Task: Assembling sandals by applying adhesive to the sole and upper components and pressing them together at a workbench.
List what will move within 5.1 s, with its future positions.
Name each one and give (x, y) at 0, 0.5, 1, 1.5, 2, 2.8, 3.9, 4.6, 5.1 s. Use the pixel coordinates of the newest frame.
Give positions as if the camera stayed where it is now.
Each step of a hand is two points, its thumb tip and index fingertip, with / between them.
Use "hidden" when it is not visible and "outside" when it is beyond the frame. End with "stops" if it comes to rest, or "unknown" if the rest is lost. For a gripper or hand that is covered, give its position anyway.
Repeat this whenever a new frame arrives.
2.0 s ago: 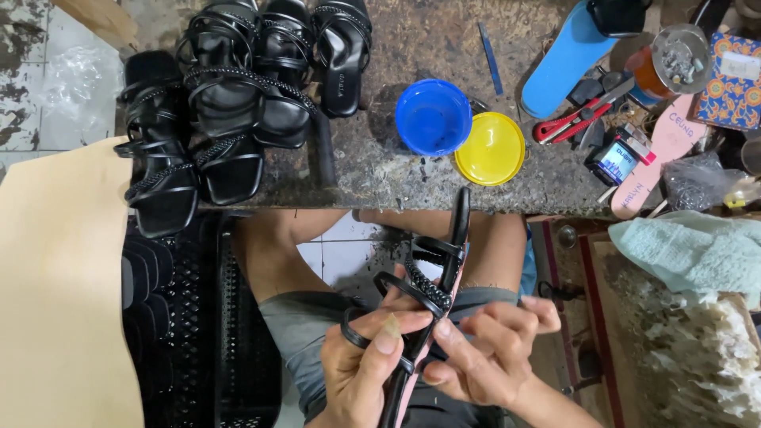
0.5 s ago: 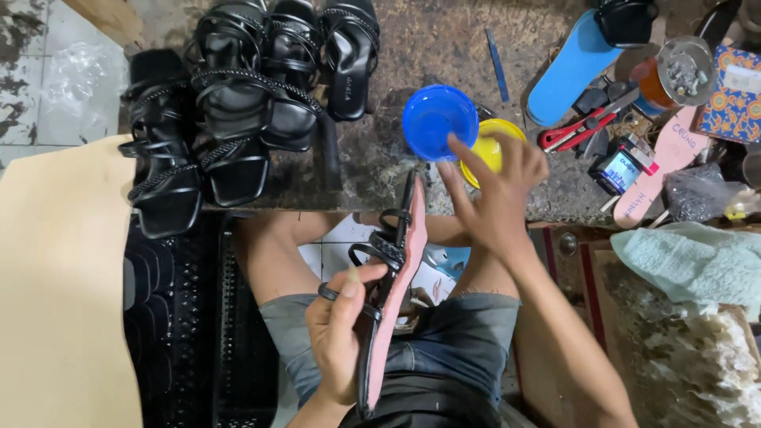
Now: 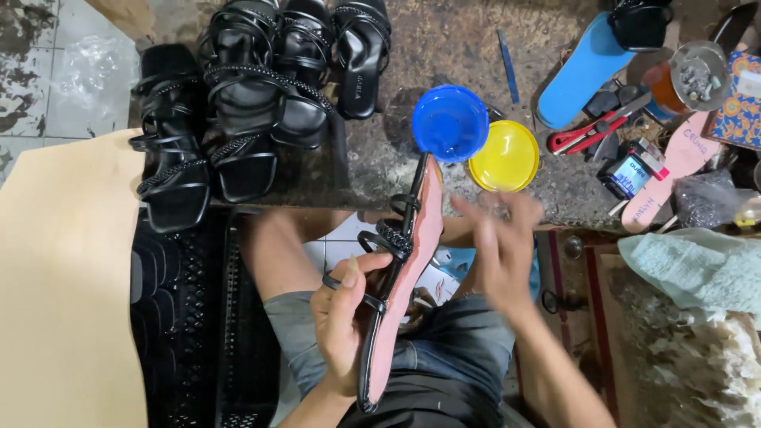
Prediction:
black strappy sandal with pink underside: (401, 276) (443, 304) (445, 305) (449, 302) (443, 296) (393, 256) (429, 268) (437, 278) (438, 278)
left hand: (352, 272)/(388, 263) (396, 308)/(431, 303) (404, 301)/(438, 302) (411, 313)/(446, 305) (403, 286)/(440, 287) (335, 263)/(369, 230) (378, 251)/(412, 230) (390, 253)/(424, 236) (397, 244)/(428, 234)
right hand: (478, 221)/(451, 207) (445, 404)/(427, 340) (442, 419)/(427, 376) outside/(433, 372) outside/(419, 384) (454, 151)/(457, 141) outside/(400, 356) outside/(408, 360) (421, 425)/(403, 348)

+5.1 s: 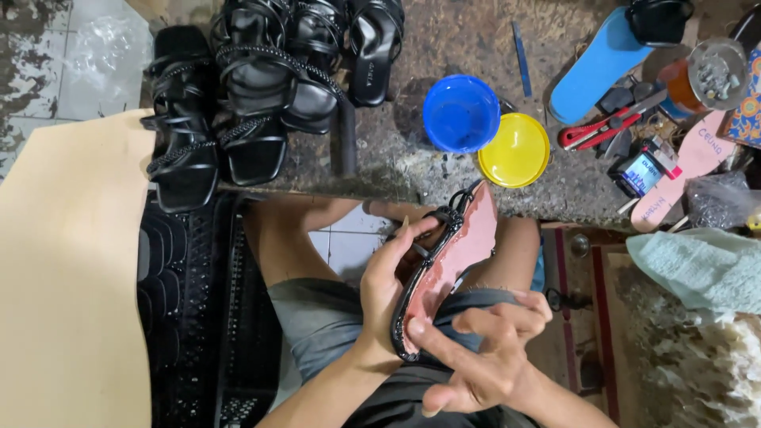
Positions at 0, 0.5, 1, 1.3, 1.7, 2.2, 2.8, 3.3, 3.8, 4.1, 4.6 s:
black strappy sandal with pink underside: (446, 264) (446, 264) (442, 262) (440, 262) (412, 275) (370, 255) (406, 292) (437, 333) (442, 338) (437, 340) (435, 339)
left hand: (405, 229)/(436, 221) (405, 229)/(434, 219) (402, 227)/(433, 222) (399, 227)/(428, 224) (389, 232)/(416, 233) (358, 268)/(342, 236) (419, 297)/(389, 224) (452, 344)/(438, 276) (458, 355)/(456, 283) (449, 358)/(457, 281) (439, 350)/(453, 267)
right hand: (425, 407)/(408, 332) (424, 394)/(406, 327) (413, 391)/(398, 327) (398, 396)/(397, 326) (496, 267)/(520, 228) (458, 261)/(482, 195) (481, 165)/(455, 172) (481, 369)/(458, 295) (480, 393)/(461, 312) (461, 388)/(453, 317) (458, 370)/(451, 300)

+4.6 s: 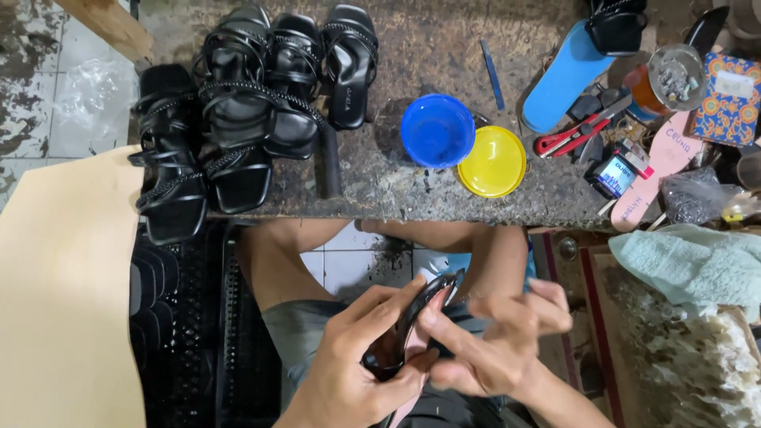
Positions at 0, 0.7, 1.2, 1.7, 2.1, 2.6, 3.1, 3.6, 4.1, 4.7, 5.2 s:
black strappy sandal with pink underside: (414, 347) (391, 347) (364, 326) (387, 347) (396, 357) (404, 360) (403, 353) (382, 332) (375, 326) (406, 348) (408, 348)
left hand: (419, 357)/(427, 276) (395, 328)/(402, 311) (334, 297)/(328, 323) (351, 335)/(341, 351) (363, 354)/(354, 366) (376, 360)/(362, 376) (382, 344)/(382, 358) (359, 316)/(343, 334) (344, 309)/(340, 332) (382, 339)/(393, 345) (389, 343)/(368, 375)
right hand: (438, 376)/(429, 308) (443, 275)/(447, 213) (429, 155)/(436, 144) (481, 322)/(458, 263) (431, 381)/(430, 314) (464, 376)/(455, 309) (429, 386)/(429, 322) (438, 163)/(446, 138) (474, 212)/(451, 196) (429, 394)/(423, 333) (440, 383)/(429, 331)

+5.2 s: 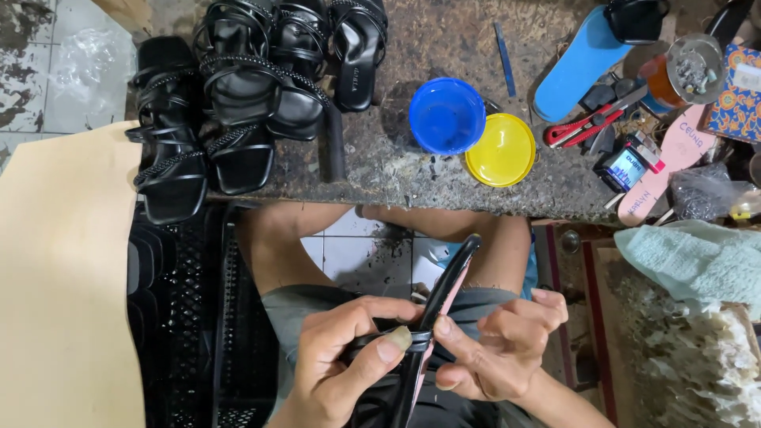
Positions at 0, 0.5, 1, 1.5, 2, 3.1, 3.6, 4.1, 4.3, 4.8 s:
black strappy sandal with pink underside: (419, 340) (418, 333) (416, 330) (405, 323) (371, 314) (416, 320) (415, 317) (416, 318) (406, 319) (416, 297)
left hand: (399, 335)/(376, 367) (393, 330)/(385, 348) (394, 325)/(388, 347) (385, 308)/(381, 320) (339, 290)/(338, 315) (384, 313)/(396, 309) (385, 308)/(408, 285) (390, 305)/(403, 303) (380, 288)/(374, 314) (360, 332)/(378, 294)
right hand: (448, 377)/(438, 323) (441, 391)/(430, 332) (446, 363)/(436, 307) (450, 286)/(455, 234) (451, 147)/(454, 146) (439, 374)/(418, 321) (446, 408)/(419, 354) (433, 400)/(418, 344) (482, 301)/(496, 258) (478, 236)/(506, 153)

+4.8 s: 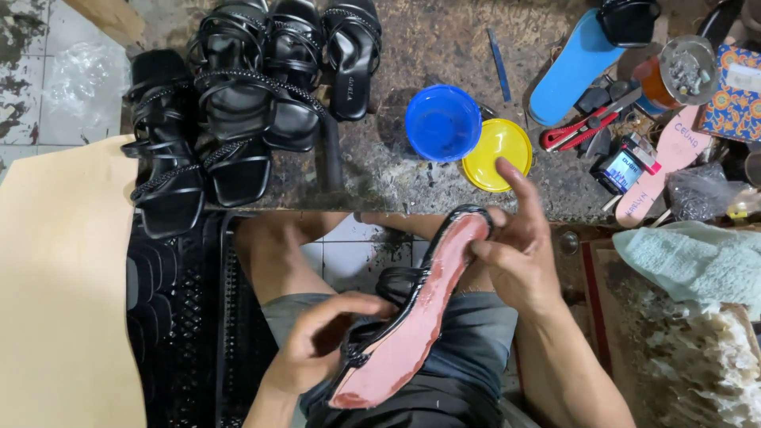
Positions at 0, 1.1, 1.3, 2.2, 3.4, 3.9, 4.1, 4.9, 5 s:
black strappy sandal with pink underside: (414, 311) (418, 304) (423, 310) (422, 304) (422, 300) (393, 281) (387, 280) (423, 298) (427, 301)
left hand: (359, 348)/(376, 309) (409, 363)/(400, 320) (409, 371)/(406, 336) (408, 355)/(413, 312) (410, 339)/(415, 298) (370, 314)/(380, 275) (372, 314)/(378, 276) (412, 326)/(423, 285) (423, 328)/(425, 284)
right hand: (474, 248)/(501, 166) (449, 394)/(417, 329) (459, 406)/(432, 339) (451, 419)/(433, 348) (432, 420)/(417, 360) (434, 162)/(442, 141) (442, 154)/(447, 144) (433, 419)/(410, 364) (433, 420)/(412, 362)

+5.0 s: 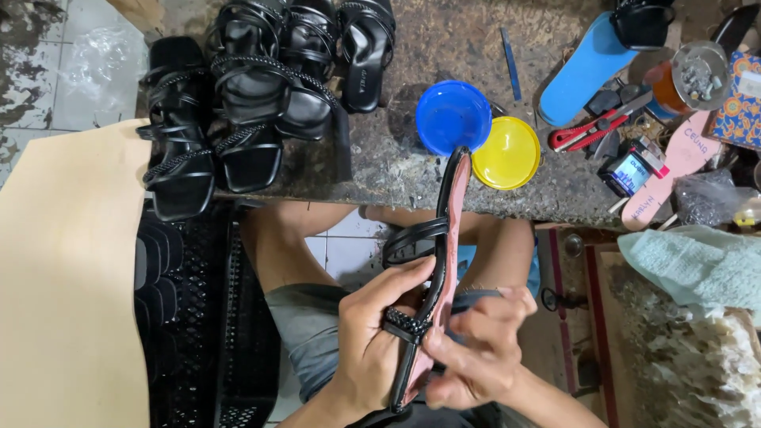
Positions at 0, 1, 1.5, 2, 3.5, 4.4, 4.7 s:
black strappy sandal with pink underside: (436, 282) (435, 277) (431, 270) (428, 266) (397, 235) (392, 301) (391, 292)
left hand: (431, 308)/(436, 265) (422, 294)/(438, 262) (414, 290)/(433, 251) (412, 268)/(432, 240) (364, 250)/(387, 218) (387, 289)/(402, 302) (381, 269)/(396, 275)
right hand: (440, 395)/(420, 341) (457, 416)/(428, 349) (438, 418)/(413, 361) (404, 415)/(403, 341) (393, 352)/(387, 273) (451, 301)/(462, 230) (436, 292)/(434, 227)

